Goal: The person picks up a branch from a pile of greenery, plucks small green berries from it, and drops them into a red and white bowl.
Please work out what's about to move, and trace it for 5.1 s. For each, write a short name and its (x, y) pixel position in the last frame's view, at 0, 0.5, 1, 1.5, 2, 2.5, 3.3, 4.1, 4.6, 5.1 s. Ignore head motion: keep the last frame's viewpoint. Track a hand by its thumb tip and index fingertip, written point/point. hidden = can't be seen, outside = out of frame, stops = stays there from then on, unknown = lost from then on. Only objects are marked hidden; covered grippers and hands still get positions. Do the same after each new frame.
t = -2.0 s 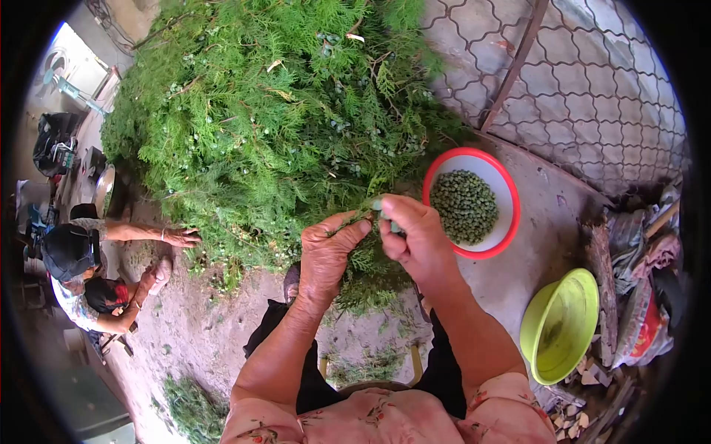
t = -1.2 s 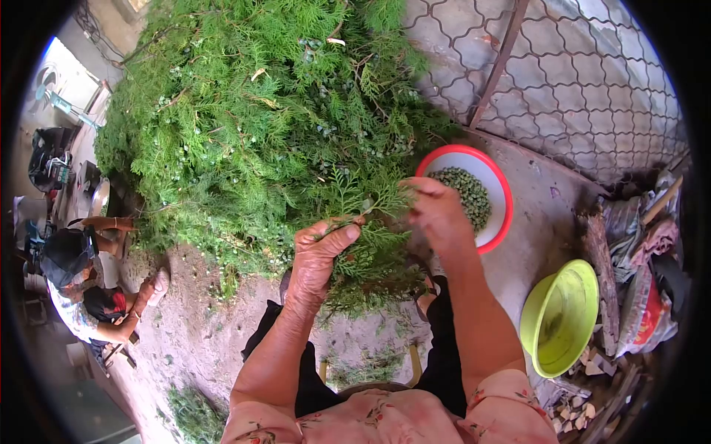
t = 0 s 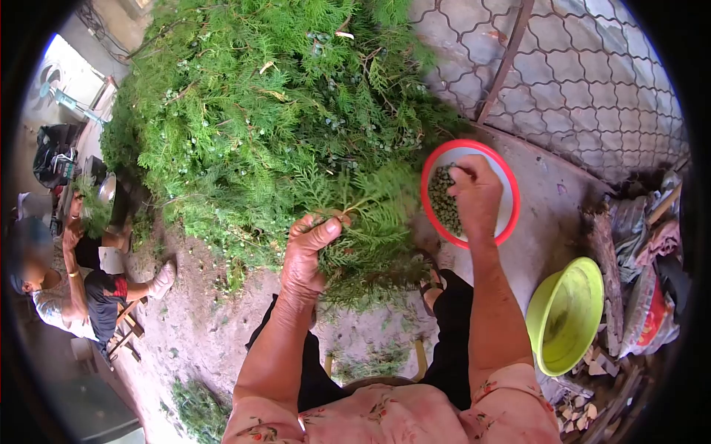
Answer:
green cypress branch: (358, 240) (356, 243) (350, 250) (347, 255) (344, 257) (352, 256) (352, 260) (343, 269) (341, 251) (342, 253)
left hand: (340, 223)/(341, 220) (331, 230)/(340, 234) (317, 218)/(338, 236) (291, 209)/(320, 246) (303, 218)/(325, 246) (311, 213)/(331, 248) (296, 223)/(318, 257) (291, 207)/(312, 228) (318, 204)/(338, 206) (285, 197)/(311, 198)
right hand: (455, 171)/(459, 167) (366, 222)/(365, 220) (356, 225)/(353, 214) (373, 213)/(364, 202) (352, 232)/(342, 213) (357, 241)/(358, 215) (379, 190)/(362, 202) (358, 218)/(354, 215) (338, 238)/(335, 227) (422, 184)/(412, 184)

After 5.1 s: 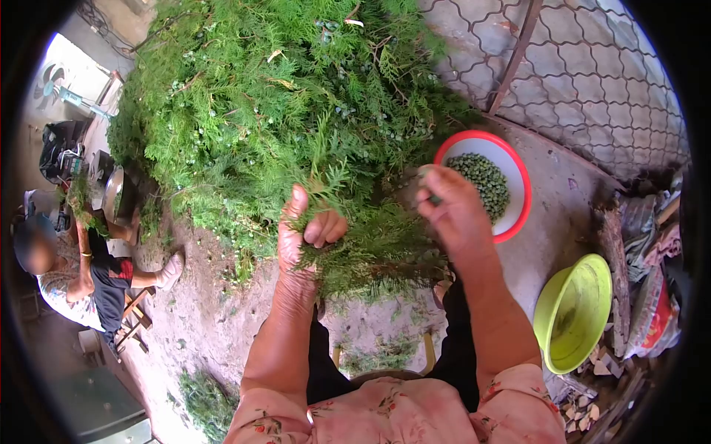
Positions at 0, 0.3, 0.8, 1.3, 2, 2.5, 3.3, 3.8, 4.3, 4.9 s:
green cypress branch: (353, 244) (339, 237) (337, 227) (341, 222) (375, 230) (377, 231) (356, 248) (353, 250) (361, 256) (356, 252)
handful of green berries: hidden hidden hidden hidden hidden hidden hidden (371, 195) (383, 201) (396, 209)
left hand: (294, 185)/(321, 187) (257, 181)/(282, 173) (251, 216)/(256, 167) (248, 170)/(261, 168) (369, 222)/(359, 192) (365, 216)/(362, 206) (348, 211)/(353, 214) (345, 210)/(354, 211) (355, 214)/(360, 227) (341, 203)/(355, 215)
right hand: (435, 174)/(426, 174) (502, 168)/(513, 163) (403, 214)/(401, 179) (383, 203)/(380, 190) (379, 201)/(382, 184) (388, 183)/(392, 160) (365, 198)/(366, 187) (368, 195)/(364, 191) (353, 204)/(355, 197) (386, 181)/(382, 175)

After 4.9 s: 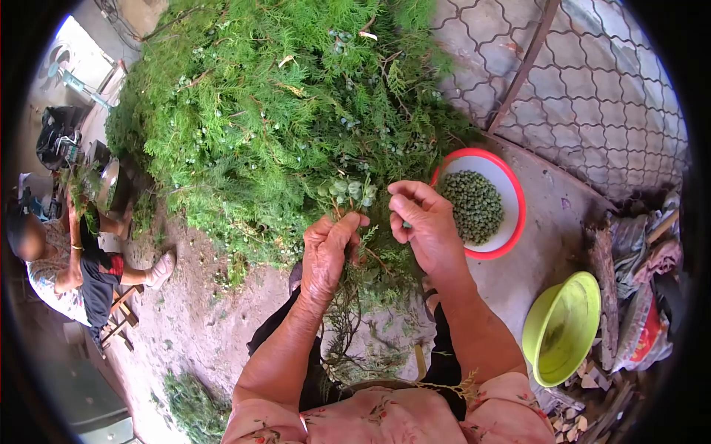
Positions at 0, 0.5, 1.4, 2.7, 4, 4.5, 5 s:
handful of green berries: (405, 224) hidden hidden (405, 226) (399, 209) (409, 215) (396, 213)
left hand: (353, 215)/(365, 227) (362, 221)/(371, 233) (355, 221)/(362, 234) (365, 226)/(363, 236) (369, 227)/(368, 218) (361, 217)/(359, 216) (361, 215)/(361, 215)
right hand: (397, 196)/(393, 190) (379, 210)/(378, 198) (382, 217)/(379, 208) (398, 200)/(380, 201) (385, 215)/(383, 203) (408, 195)/(399, 189) (379, 219)/(378, 212)

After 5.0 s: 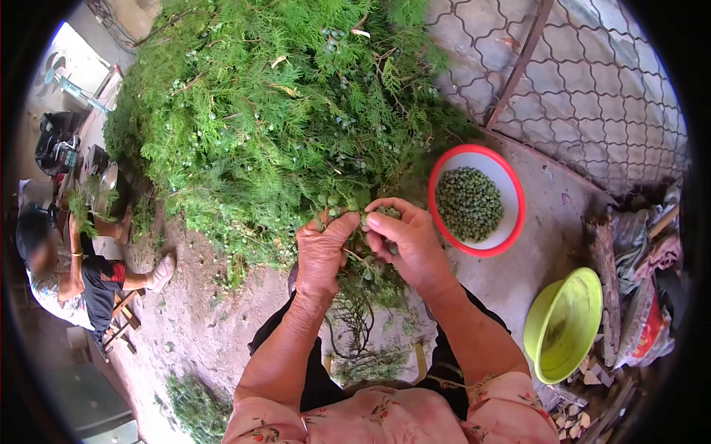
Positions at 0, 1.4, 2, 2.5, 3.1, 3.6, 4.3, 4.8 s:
green cypress branch: (358, 269) (373, 271) (381, 276) (378, 264) (373, 268) stops
handful of green berries: (389, 214) hidden hidden hidden hidden hidden hidden (424, 201)
left hand: (354, 216)/(354, 216) (372, 228)/(374, 229) (383, 240)/(383, 245) (363, 229)/(369, 219) (355, 220)/(363, 235) (365, 227)/(372, 228) (357, 235)/(362, 235) (356, 221)/(357, 233)
right hand: (372, 220)/(371, 213) (376, 220)/(377, 218) (378, 223)/(375, 220) (400, 193)/(391, 199) (383, 220)/(367, 194) (375, 221)/(368, 203) (368, 225)/(366, 216) (434, 181)/(424, 186)

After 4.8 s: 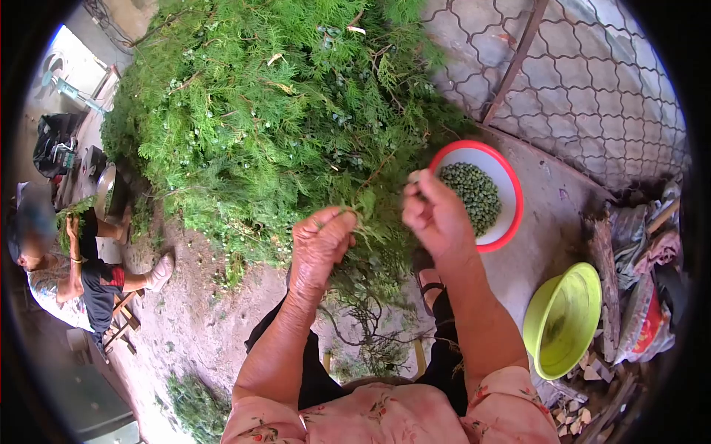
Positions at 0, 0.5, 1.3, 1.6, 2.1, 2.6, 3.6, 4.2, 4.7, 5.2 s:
green cypress branch: (367, 264) (352, 256) (363, 256) (365, 261) (354, 257) (342, 260) (372, 245) stops
handful of green berries: hidden hidden hidden hidden (398, 229) hidden hidden hidden (412, 221) (405, 223)
left hand: (351, 215)/(353, 227) (310, 190)/(310, 208) (361, 219)/(360, 213) (368, 224)/(366, 217) (325, 197)/(325, 199) (311, 193)/(315, 194) (366, 230)/(366, 223) (356, 218)/(355, 216) (352, 213)/(350, 209) (361, 219)/(358, 223)
right hand: (430, 175)/(419, 180) (439, 183)/(432, 177) (369, 227)/(368, 198) (360, 213)/(369, 204) (387, 202)/(382, 200) (354, 253)/(348, 243) (373, 210)/(372, 199) (368, 209)/(365, 200) (400, 188)/(393, 185) (375, 198)/(368, 194)

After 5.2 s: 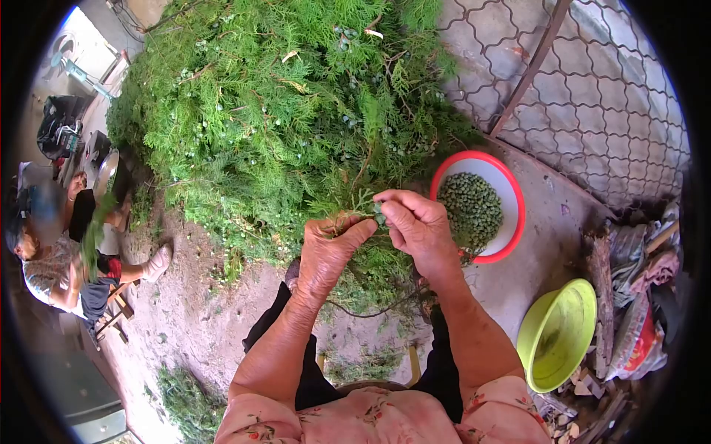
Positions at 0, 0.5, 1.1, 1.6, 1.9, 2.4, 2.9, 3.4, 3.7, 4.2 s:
left hand: (371, 225)/(367, 229) (370, 223)/(368, 221) (357, 210)/(358, 213) (369, 222)/(369, 215) (372, 225)/(372, 219) (366, 224)/(368, 217) (372, 232)/(370, 225) (373, 237)/(373, 229) (371, 228)/(367, 219) (379, 236)/(372, 223)
right hand: (387, 205)/(379, 200) (401, 199)/(391, 202) (401, 202)/(395, 193) (384, 210)/(383, 198) (382, 215)/(380, 204) (401, 203)/(395, 198) (397, 196)/(381, 210) (383, 216)/(375, 218) (394, 202)/(384, 201) (394, 204)/(390, 196)

